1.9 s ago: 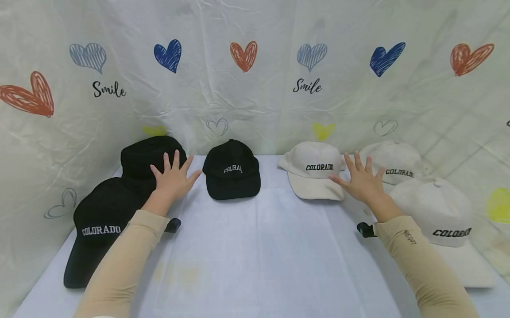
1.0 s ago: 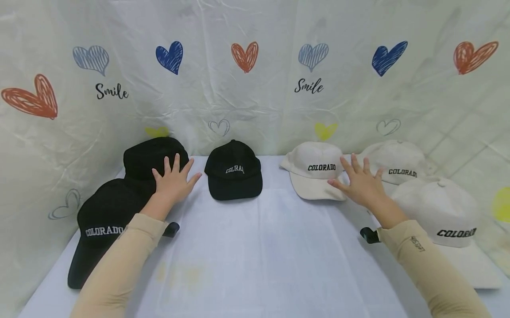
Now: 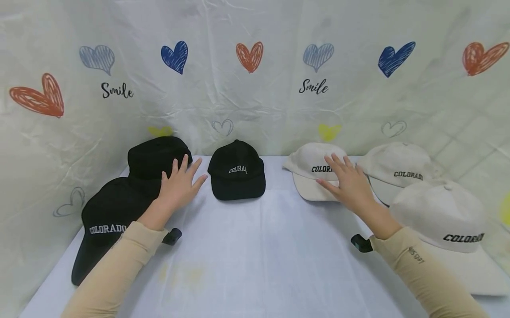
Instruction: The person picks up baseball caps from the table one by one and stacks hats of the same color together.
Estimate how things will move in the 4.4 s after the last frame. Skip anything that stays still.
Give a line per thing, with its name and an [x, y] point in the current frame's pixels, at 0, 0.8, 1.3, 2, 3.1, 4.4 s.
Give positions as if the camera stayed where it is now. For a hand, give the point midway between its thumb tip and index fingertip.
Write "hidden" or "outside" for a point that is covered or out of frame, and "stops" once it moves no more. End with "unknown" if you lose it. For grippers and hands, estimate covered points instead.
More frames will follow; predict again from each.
left hand: [209, 168] [207, 165] [206, 162] [208, 169] [215, 182] [220, 176]
right hand: [329, 169] [304, 170] [292, 168] [278, 168] [272, 179] [268, 178]

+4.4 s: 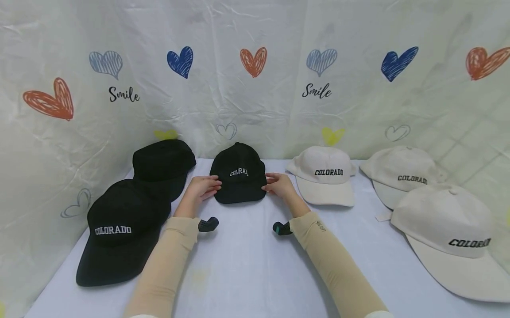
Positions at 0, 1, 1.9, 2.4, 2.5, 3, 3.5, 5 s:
black cap with creased COLORADO lettering: [238, 173] [238, 173] [238, 170] [238, 172] [237, 173] [237, 176] [237, 181] [242, 203]
left hand: [223, 179] [217, 179] [214, 177] [213, 178] [212, 178] [211, 181] [210, 186] [213, 205]
right hand: [271, 181] [271, 182] [272, 177] [273, 177] [273, 177] [274, 179] [276, 186] [285, 208]

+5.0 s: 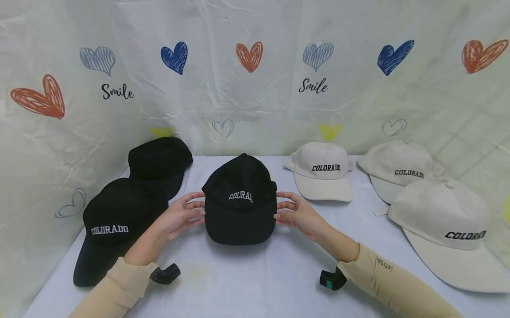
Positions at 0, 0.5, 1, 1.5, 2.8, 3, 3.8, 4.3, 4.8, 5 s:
black cap with creased COLORADO lettering: [240, 200] [238, 207] [237, 216] [236, 221] stops
left hand: [211, 203] [210, 207] [209, 214] [209, 221] [206, 224] [205, 223] [197, 210] [156, 191] [106, 205] [94, 213]
right hand: [283, 204] [280, 213] [279, 223] [277, 227] [279, 227] [280, 227] [276, 219] [258, 217] [230, 222] [215, 224]

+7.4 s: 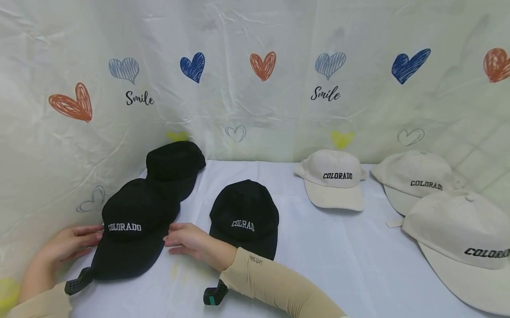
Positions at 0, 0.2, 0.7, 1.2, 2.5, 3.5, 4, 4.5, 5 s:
black cap with flat COLORADO lettering: [131, 228] [131, 228] [134, 224] [136, 219] [154, 196] [187, 184] [206, 176] [223, 170] [231, 172]
right hand: [172, 234] [170, 235] [172, 231] [173, 225] [200, 200] [235, 190] [252, 180] [267, 178] [275, 181]

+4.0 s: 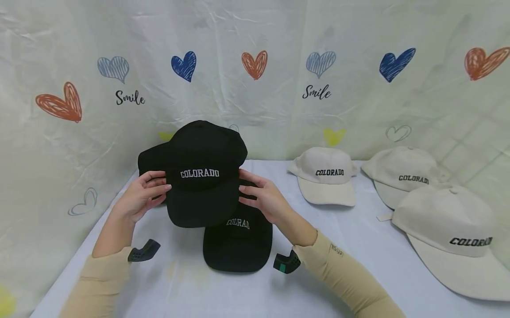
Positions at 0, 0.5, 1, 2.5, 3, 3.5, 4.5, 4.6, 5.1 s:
black cap with flat COLORADO lettering: [202, 174] [220, 168] [229, 171] [238, 183] [239, 185] [239, 190] [238, 201] [238, 202] [239, 207]
left hand: [173, 180] [190, 175] [202, 179] [213, 190] [214, 193] [214, 197] [213, 207] [214, 207] [215, 213]
right hand: [246, 178] [261, 176] [269, 179] unknown

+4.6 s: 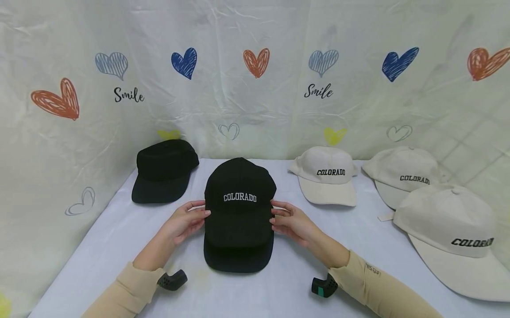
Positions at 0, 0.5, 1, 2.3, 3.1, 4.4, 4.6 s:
black cap with flat COLORADO lettering: [239, 201] [240, 207] [240, 212] stops
left hand: [214, 207] [215, 213] [215, 216] [213, 217] [184, 188] [132, 177] [136, 176]
right hand: [278, 211] [280, 216] [279, 219] [283, 216] [253, 194] [183, 182] [187, 182]

